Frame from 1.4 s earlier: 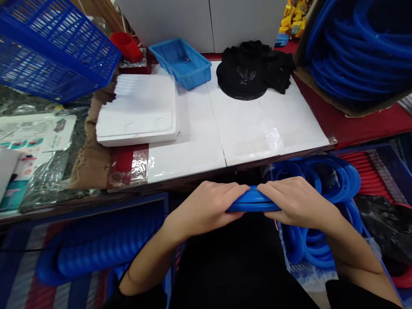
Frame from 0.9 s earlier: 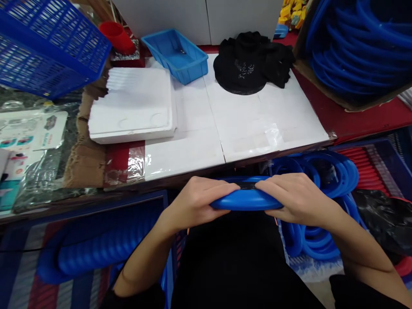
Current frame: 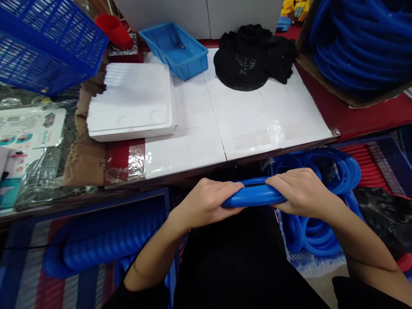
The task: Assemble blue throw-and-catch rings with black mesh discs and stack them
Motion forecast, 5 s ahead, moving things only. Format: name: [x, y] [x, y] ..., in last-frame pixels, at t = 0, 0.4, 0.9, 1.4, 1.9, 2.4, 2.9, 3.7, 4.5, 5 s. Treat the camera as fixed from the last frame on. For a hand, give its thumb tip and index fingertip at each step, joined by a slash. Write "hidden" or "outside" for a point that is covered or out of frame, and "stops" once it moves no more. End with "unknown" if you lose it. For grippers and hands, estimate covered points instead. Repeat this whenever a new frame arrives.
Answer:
assembled blue ring with black mesh: [254, 193] [232, 201] [234, 206] [238, 197] [246, 206] [247, 201] [251, 190] [254, 189] [252, 191] [258, 190]
left hand: [244, 204]/[246, 190] [214, 210]/[224, 191] [228, 219]/[238, 206] [213, 217]/[223, 189] [244, 226]/[250, 202] [242, 216]/[249, 196] [233, 207]/[240, 180] [236, 203]/[238, 181] [243, 202]/[244, 183] [235, 204]/[238, 176]
right hand: [269, 191]/[272, 189] [255, 213]/[249, 194] [251, 222]/[249, 209] [265, 206]/[255, 187] [262, 227]/[252, 201] [257, 215]/[251, 195] [269, 204]/[265, 182] [271, 202]/[271, 171] [265, 200]/[266, 178] [277, 199]/[279, 176]

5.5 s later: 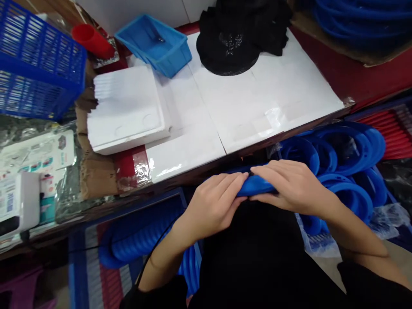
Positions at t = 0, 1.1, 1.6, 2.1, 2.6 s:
assembled blue ring with black mesh: [252, 183] [260, 185] [258, 189] [259, 189] [256, 173]
left hand: [237, 202]/[245, 179] [243, 214]/[249, 190] [246, 214]/[253, 192] [236, 209]/[239, 184] [214, 188]/[205, 169]
right hand: [257, 198]/[251, 176] [285, 208]/[279, 185] [282, 208]/[275, 184] [289, 192]/[283, 172] [307, 177]/[306, 150]

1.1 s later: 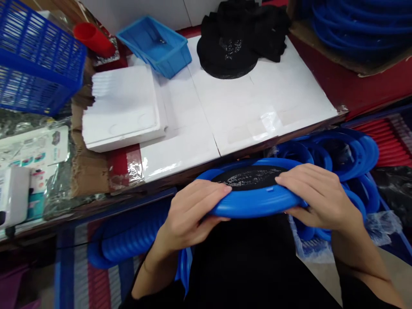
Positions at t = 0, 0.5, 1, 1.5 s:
assembled blue ring with black mesh: [250, 187] [247, 191] [249, 192] [248, 175]
left hand: [232, 216]/[238, 191] [235, 215]/[242, 194] [226, 211]/[229, 185] [206, 188]/[198, 169]
right hand: [273, 211]/[268, 188] [270, 211]/[264, 187] [279, 196]/[272, 176] [297, 181]/[298, 155]

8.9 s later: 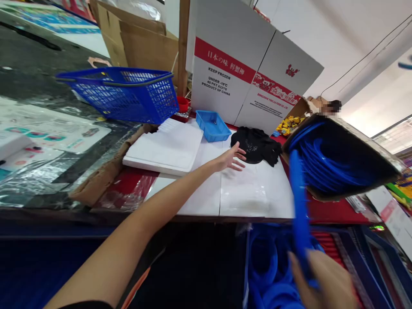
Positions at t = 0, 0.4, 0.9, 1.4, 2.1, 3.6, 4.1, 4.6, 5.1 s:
blue plastic ring half: [300, 215] [235, 196] [232, 192] [237, 199] [241, 196] stops
black mesh disc with Throw Ball logo: [248, 147] [248, 147] [248, 147] [254, 146] [255, 167] [245, 176] [238, 187] [243, 190] [239, 191]
left hand: [241, 141]/[244, 154] [232, 163]/[233, 157] [225, 164]/[223, 156] [230, 169]/[233, 160] [246, 169]/[250, 160] [243, 172]/[235, 169] [246, 182]/[233, 185] [243, 196]/[246, 183] [240, 187]/[233, 183]
right hand: [283, 257]/[273, 240] [242, 200]/[234, 197] [259, 158]/[257, 157] [268, 153]/[265, 153] [269, 156]/[267, 157] [253, 174]/[252, 174] [251, 187]/[243, 179] [254, 172]/[250, 167] [255, 181]/[246, 168]

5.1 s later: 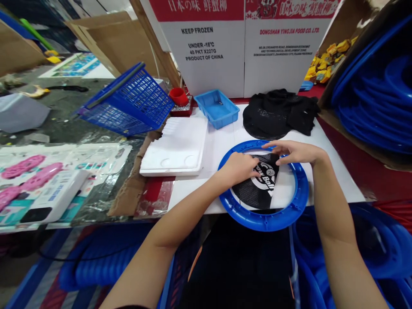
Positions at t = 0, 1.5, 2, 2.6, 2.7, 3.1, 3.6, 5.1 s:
black mesh disc with Throw Ball logo: [257, 181] [261, 183] [260, 182] [260, 182] [261, 183] [259, 175] [258, 172] [258, 176]
left hand: [261, 174]/[252, 170] [274, 195]/[278, 174] [253, 156]/[251, 157] [259, 145]/[263, 143] [260, 148]/[264, 146] [261, 155]/[266, 140] [258, 146]/[258, 148] [250, 147]/[257, 147]
right hand: [276, 165]/[263, 149] [272, 149]/[271, 142] [264, 156]/[262, 158] [267, 156]/[267, 157] [266, 157]/[266, 158] [268, 154]/[265, 152] [267, 154]/[275, 159] [265, 146]/[256, 147]

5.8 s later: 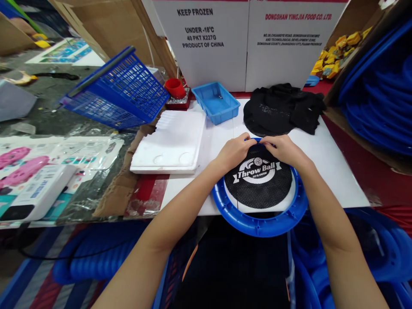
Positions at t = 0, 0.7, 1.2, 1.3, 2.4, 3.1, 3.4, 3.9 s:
blue plastic ring half: [259, 187] [259, 186] [259, 186] [259, 186] [262, 186] [261, 177] stops
left hand: [249, 145]/[256, 145] [249, 146]/[257, 146] [249, 149]/[254, 145] [247, 148]/[253, 145] [260, 208]/[265, 206] [256, 210]/[259, 211] stops
right hand: [266, 143]/[257, 143] [267, 144]/[257, 143] [267, 144]/[256, 142] [267, 144]/[255, 143] [270, 175]/[263, 163] [269, 211]/[260, 212] stops

